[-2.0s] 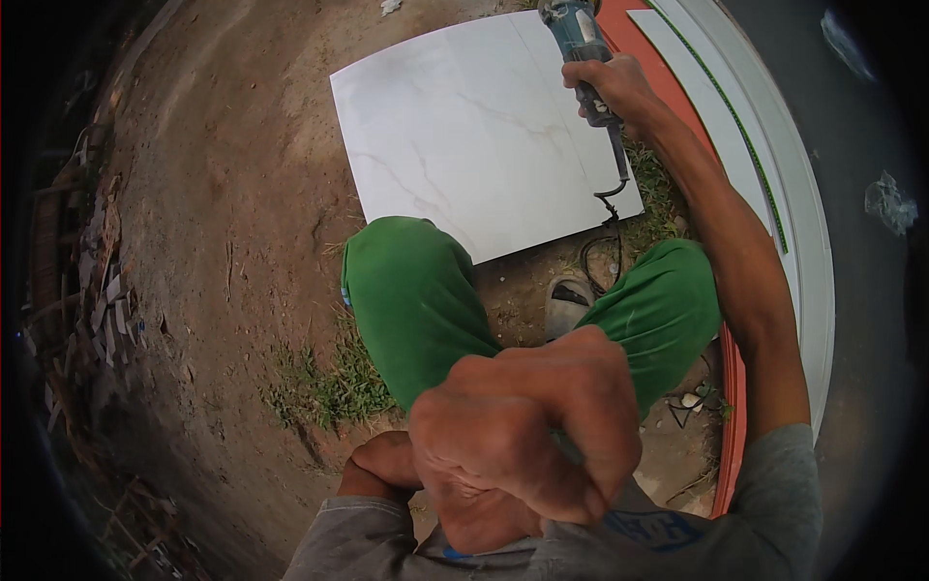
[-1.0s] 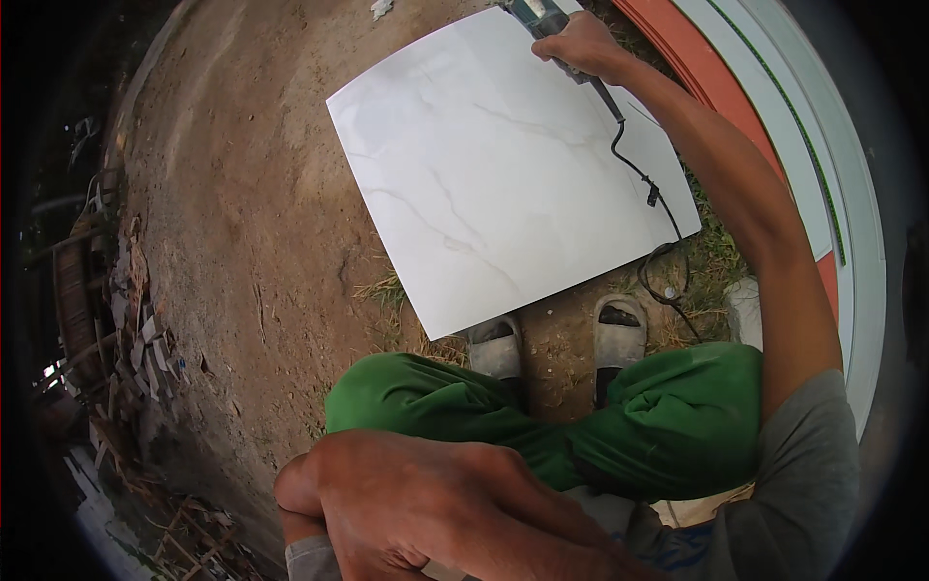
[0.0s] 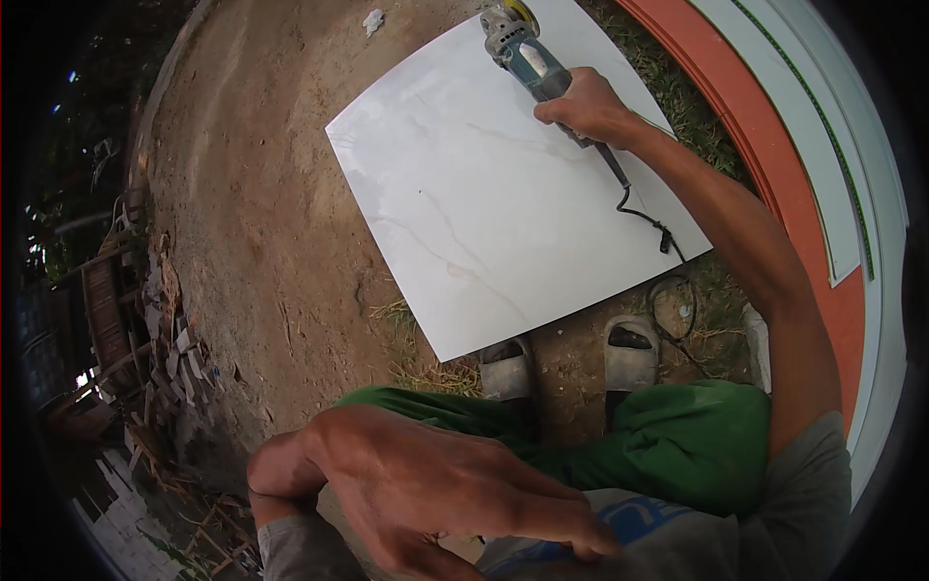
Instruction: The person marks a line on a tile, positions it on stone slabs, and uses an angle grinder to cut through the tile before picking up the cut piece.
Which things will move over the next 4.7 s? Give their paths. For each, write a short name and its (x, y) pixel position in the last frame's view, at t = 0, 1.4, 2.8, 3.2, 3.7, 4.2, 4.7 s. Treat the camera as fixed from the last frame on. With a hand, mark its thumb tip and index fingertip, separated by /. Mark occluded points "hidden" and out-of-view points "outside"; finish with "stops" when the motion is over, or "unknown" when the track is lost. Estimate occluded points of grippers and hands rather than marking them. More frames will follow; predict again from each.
teal corded angle grinder: (537, 70) (512, 54) (507, 27) stops
left hand: outside/(522, 580) (508, 405)/(526, 373) (496, 31)/(508, 38) stops
right hand: (545, 120)/(561, 114) (534, 100)/(552, 94) (509, 67)/(524, 67) stops

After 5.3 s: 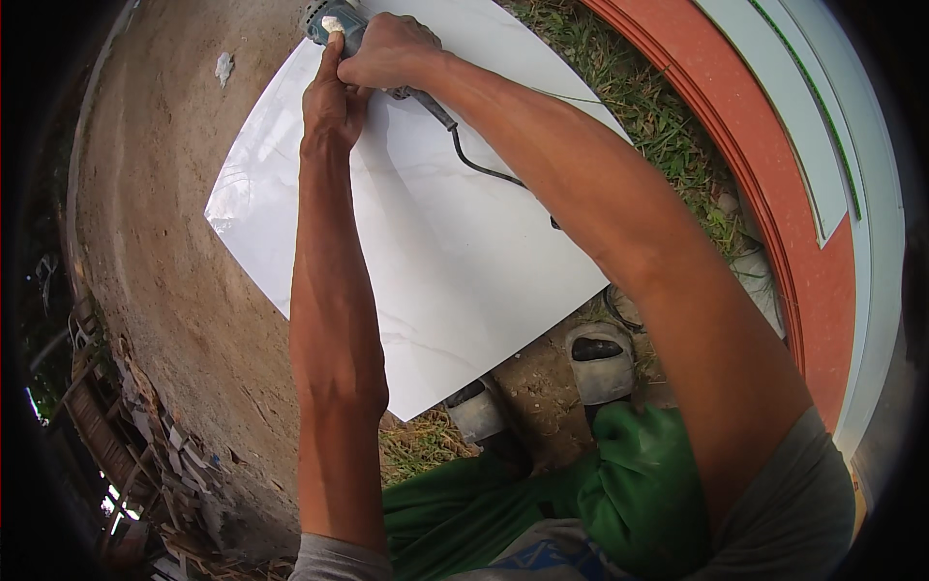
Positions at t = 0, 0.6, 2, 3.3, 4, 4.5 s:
teal corded angle grinder: (345, 29) (348, 27) (360, 38) (382, 54) (399, 68) (412, 77)
left hand: (333, 38)/(355, 38) (335, 35)/(356, 36) (350, 46)/(371, 56) (373, 63)/(399, 78) (391, 78)/(412, 90) (405, 88)/(430, 109)
right hand: (355, 78)/(376, 70) (358, 73)/(378, 67) (374, 88)/(394, 86) (403, 109)/(418, 106) (423, 126)/(436, 121) (436, 140)/(453, 132)

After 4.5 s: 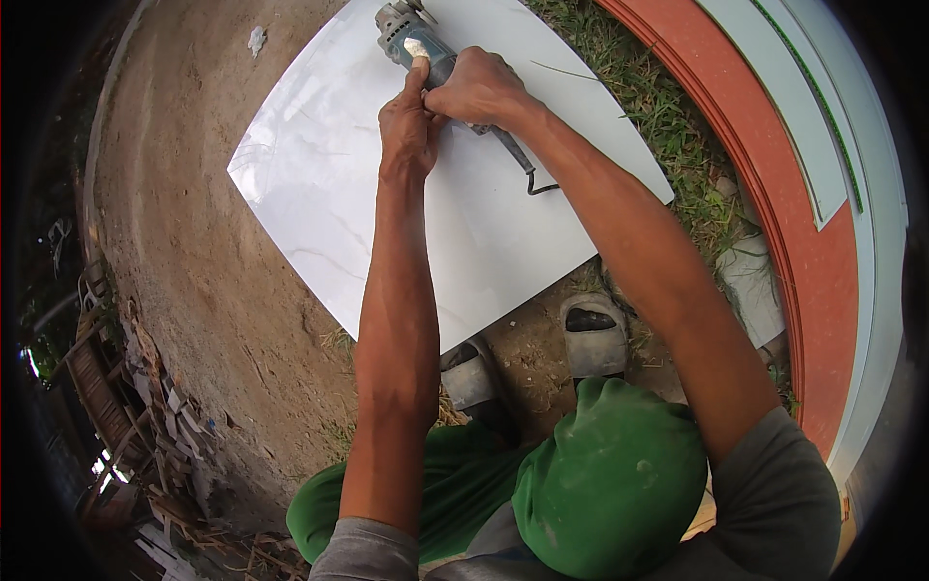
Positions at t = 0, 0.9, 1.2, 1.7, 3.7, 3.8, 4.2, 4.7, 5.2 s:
teal corded angle grinder: (425, 52) (441, 70) (448, 75) (460, 86) (511, 143) (511, 144) (519, 153) (531, 167) (538, 178)
left hand: (418, 61)/(440, 82) (434, 82)/(452, 90) (443, 85)/(462, 108) (454, 98)/(474, 113) (508, 157)/(528, 168) (509, 159)/(528, 169) (520, 173)/(533, 179) (531, 185)/(551, 197) (542, 198)/(561, 209)
right hand: (443, 107)/(460, 103) (461, 128)/(478, 122) (467, 135)/(487, 131) (476, 146)/(495, 140) (521, 203)/(548, 205) (522, 205)/(548, 206) (533, 217)/(558, 216) (545, 230)/(568, 222) (552, 243)/(576, 232)

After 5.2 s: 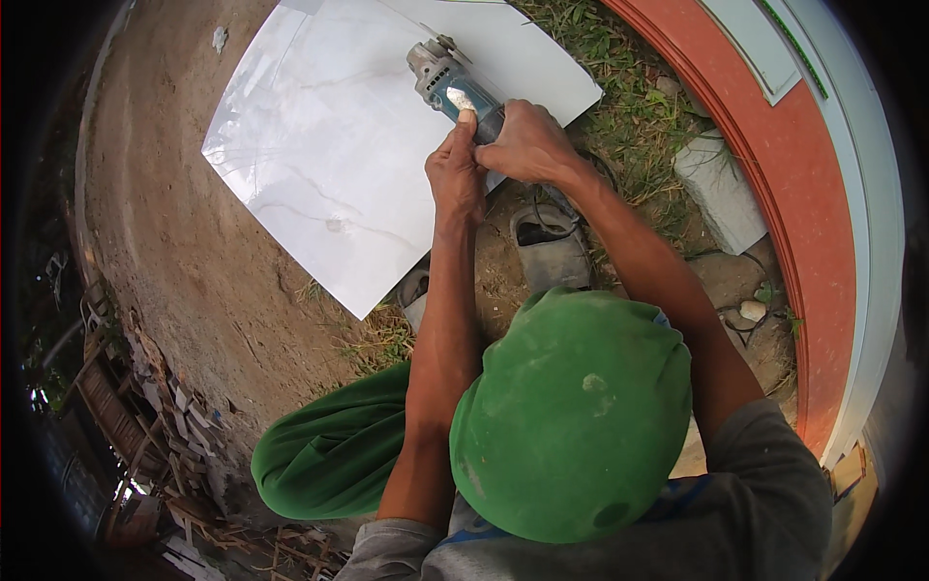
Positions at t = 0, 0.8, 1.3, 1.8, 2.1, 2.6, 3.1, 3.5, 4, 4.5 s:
teal corded angle grinder: (462, 96) (478, 112) (492, 124) (502, 134) (508, 140) (517, 149) (524, 156) (528, 161) (538, 172) (545, 179)
left hand: (464, 110)/(489, 121) (480, 134)/(501, 141) (496, 143)/(515, 157) (505, 159)/(525, 168) (511, 163)/(531, 177) (519, 172)/(533, 192) (525, 180)/(541, 197) (529, 186)/(542, 197) (541, 194)/(554, 206) (547, 204)/(558, 206)
right hand: (484, 153)/(513, 145) (501, 169)/(527, 154) (515, 183)/(539, 160) (524, 196)/(547, 176) (529, 201)/(553, 188) (541, 210)/(562, 186) (543, 219)/(566, 195) (545, 226)/(572, 200) (551, 235)/(580, 204) (554, 245)/(586, 214)

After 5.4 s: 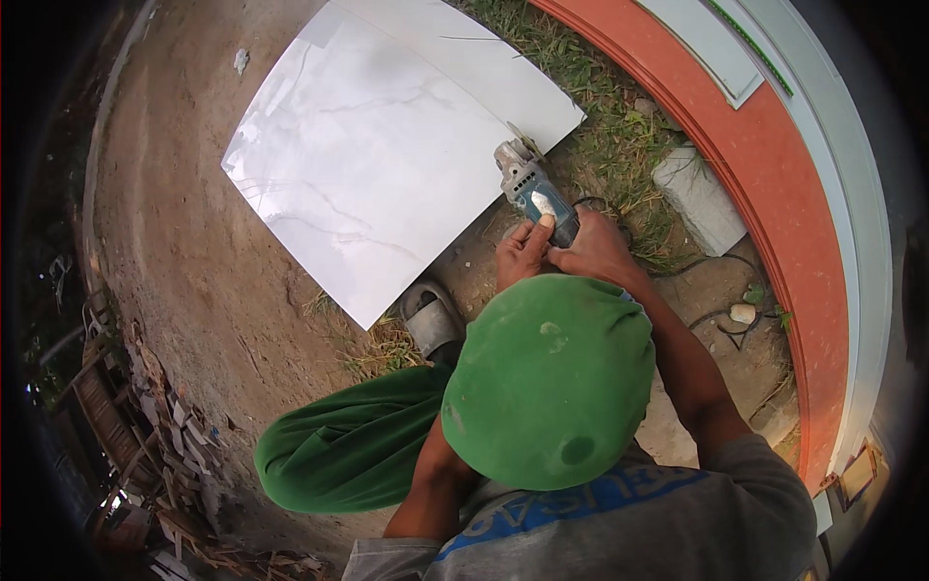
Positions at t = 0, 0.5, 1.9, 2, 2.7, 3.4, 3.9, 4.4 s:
teal corded angle grinder: (539, 198) (469, 104) (336, 15) stops
left hand: (547, 216)/(556, 222) (484, 131)/(499, 141) (331, 23)/(351, 26) (332, 21)/(350, 24) stops
right hand: (555, 250)/(582, 216) (492, 170)/(519, 142) (349, 45)/(363, 42) (349, 43)/(363, 41) (347, 39)/(362, 37) stops

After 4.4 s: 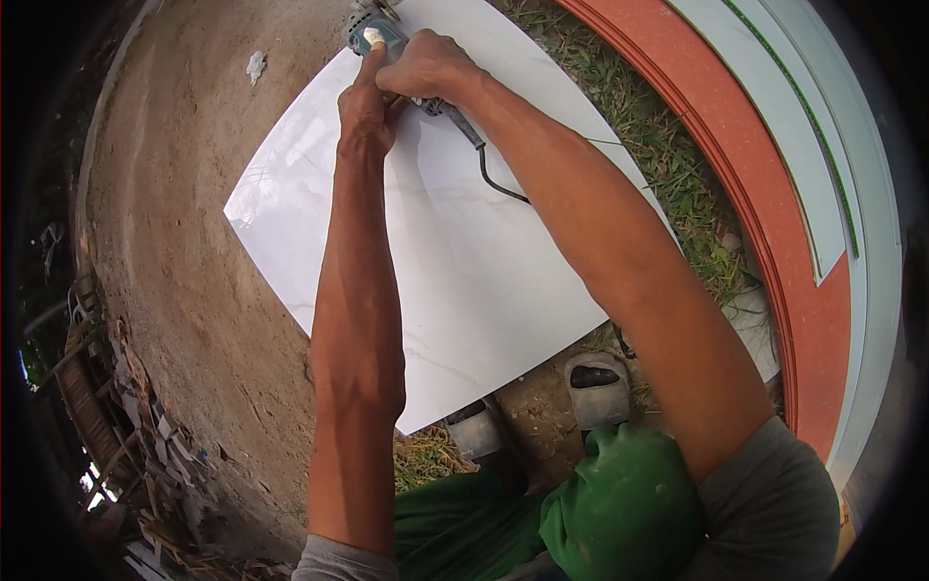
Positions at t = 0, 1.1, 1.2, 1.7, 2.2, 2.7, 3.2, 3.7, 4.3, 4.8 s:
teal corded angle grinder: (383, 39) (397, 56) (398, 55) (403, 61) (412, 69) (419, 78) (429, 87) (436, 96) (447, 104) (455, 113)
left hand: (379, 48)/(392, 59) (393, 59)/(409, 82) (396, 59)/(411, 83) (404, 64)/(418, 89) (415, 75)/(424, 97) (423, 81)/(431, 105) (431, 88)/(440, 114) (438, 96)/(449, 124) (449, 107)/(457, 135) (458, 114)/(468, 142)
right hand: (391, 85)/(409, 74) (411, 106)/(428, 98) (413, 107)/(429, 99) (421, 116)/(436, 108) (432, 127)/(445, 118) (439, 133)/(453, 128) (443, 143)/(464, 137) (459, 154)/(467, 147) (468, 164)/(477, 158) (474, 173)/(487, 164)

